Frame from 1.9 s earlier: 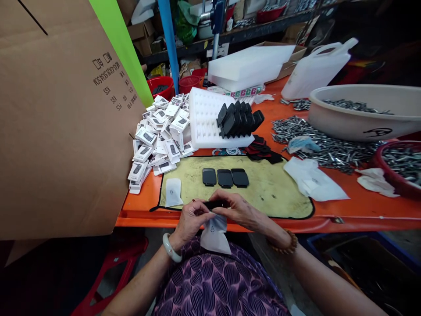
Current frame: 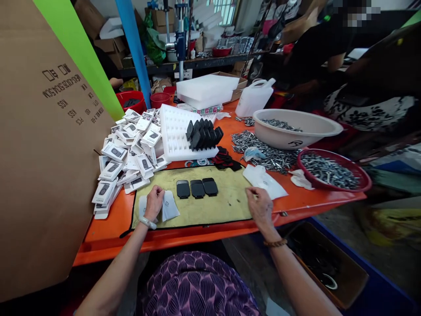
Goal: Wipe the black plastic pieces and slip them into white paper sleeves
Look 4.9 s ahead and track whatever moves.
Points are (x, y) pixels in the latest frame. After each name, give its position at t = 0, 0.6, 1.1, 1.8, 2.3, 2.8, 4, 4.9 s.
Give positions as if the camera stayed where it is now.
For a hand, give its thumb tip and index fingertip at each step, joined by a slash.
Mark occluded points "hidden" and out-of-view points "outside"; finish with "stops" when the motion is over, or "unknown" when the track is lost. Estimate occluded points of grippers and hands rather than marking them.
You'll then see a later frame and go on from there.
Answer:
black plastic piece: (183, 189) (183, 189) (183, 189) (183, 189) (183, 189) (181, 189) (199, 214) (196, 215)
white paper sleeve: hidden (258, 178) (203, 213) (187, 226) (180, 255) (170, 228) (199, 254) (177, 259)
left hand: (163, 192)/(162, 193) (175, 209)/(176, 207) (196, 206)/(197, 205) (189, 212)/(189, 217) (186, 225)/(182, 229) (178, 226)/(178, 228) (197, 228)/(193, 231) (190, 219)/(183, 222)
right hand: (245, 190)/(244, 191) (264, 184)/(263, 186) (207, 214)/(206, 218) (193, 212)/(198, 220) (192, 216)/(196, 223) (183, 195)/(181, 183) (199, 219)/(189, 209) (208, 213)/(212, 215)

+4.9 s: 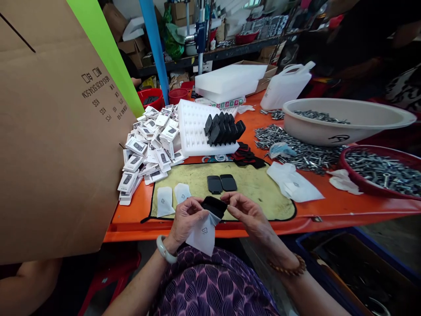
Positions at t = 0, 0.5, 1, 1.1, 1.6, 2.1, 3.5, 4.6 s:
white paper sleeve: (203, 233) (220, 232) (216, 217) (215, 210) (206, 200) (201, 195) stops
left hand: (209, 211)/(201, 213) (209, 210)/(202, 212) (213, 210)/(205, 213) (211, 206)/(204, 210) (196, 194)/(197, 193) (189, 202)/(192, 197) (210, 196)/(213, 207) (208, 217)/(209, 219)
right hand: (228, 206)/(232, 210) (221, 207)/(223, 211) (226, 207)/(228, 212) (225, 204)/(226, 209) (207, 193)/(209, 187) (214, 187)/(211, 185) (219, 198)/(218, 193) (217, 190)/(215, 178)

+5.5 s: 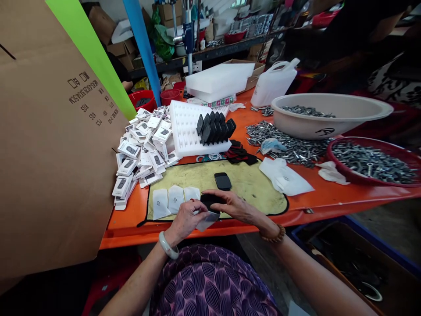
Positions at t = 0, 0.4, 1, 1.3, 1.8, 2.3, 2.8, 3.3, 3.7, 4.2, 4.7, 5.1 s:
white paper sleeve: (207, 220) (211, 218) (218, 207) (215, 200) (212, 197) stops
white paper sleeve: hidden hidden hidden hidden (277, 171) (218, 200) (220, 208) (220, 182) (221, 208) (213, 225) (212, 216) (211, 214)
white paper sleeve: hidden hidden hidden hidden hidden hidden (230, 228) (253, 175) stops
left hand: (208, 213)/(208, 216) (208, 207)/(203, 210) (211, 196)/(208, 200) (209, 186)/(208, 185) (216, 198)/(214, 194) unknown
right hand: (210, 205)/(202, 195) (218, 207)/(222, 201) (218, 194)/(223, 196) (259, 178)/(256, 180) (285, 179)/(282, 181) (224, 204)/(225, 204) (215, 191)/(219, 196) (242, 156)/(246, 158) (215, 183)/(213, 179) (214, 203)/(219, 212) (225, 187)/(219, 173) (226, 183)/(223, 175)

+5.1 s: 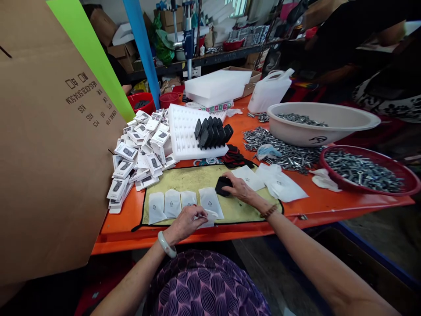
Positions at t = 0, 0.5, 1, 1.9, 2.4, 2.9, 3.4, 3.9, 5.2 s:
black plastic piece: (224, 186) (218, 207) (225, 209) (216, 219) hidden hidden hidden hidden hidden
white paper sleeve: (157, 207) (157, 207) (157, 207) (157, 207) (157, 207) (155, 211) (154, 214) (130, 240) hidden
white paper sleeve: (207, 219) (210, 221) (218, 229) (220, 233) (196, 234) (148, 214) (152, 212) (129, 238) hidden
left hand: (207, 220)/(208, 221) (214, 221)/(211, 226) (221, 225)/(214, 226) (217, 231)/(211, 232) (190, 219)/(184, 215) (149, 215)/(153, 214) (148, 207)/(148, 209) (116, 240)/(123, 236) unknown
right hand: (223, 188)/(220, 179) (217, 208)/(212, 196) (223, 206)/(224, 196) (226, 222)/(232, 223) (194, 227)/(197, 216) (167, 208)/(170, 203) (153, 208)/(155, 202) (155, 215)/(160, 207) (204, 205)/(210, 198)

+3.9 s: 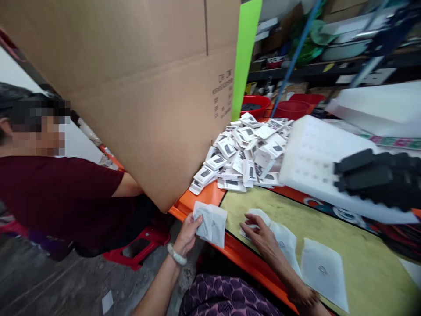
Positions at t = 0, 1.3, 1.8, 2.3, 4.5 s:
white paper sleeve: (324, 272) (317, 262) (319, 265) (313, 254) (284, 244)
right hand: (241, 222)/(244, 216) (321, 263)/(332, 261) (309, 263)/(329, 263) (314, 255)/(310, 255) (286, 229)/(287, 233)

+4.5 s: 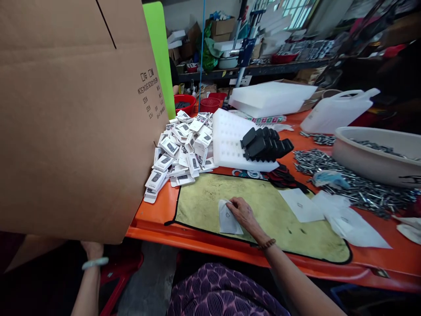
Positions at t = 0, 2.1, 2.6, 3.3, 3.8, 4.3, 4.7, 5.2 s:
stack of black plastic pieces: hidden hidden hidden hidden hidden (260, 149) (267, 149) (261, 214)
right hand: (228, 203)/(229, 206) (226, 220)/(228, 222) (227, 221)/(229, 223) (263, 144)/(264, 145) (267, 146)/(265, 149) (264, 147)/(263, 150) (272, 141)/(270, 147) (277, 199)/(279, 209)

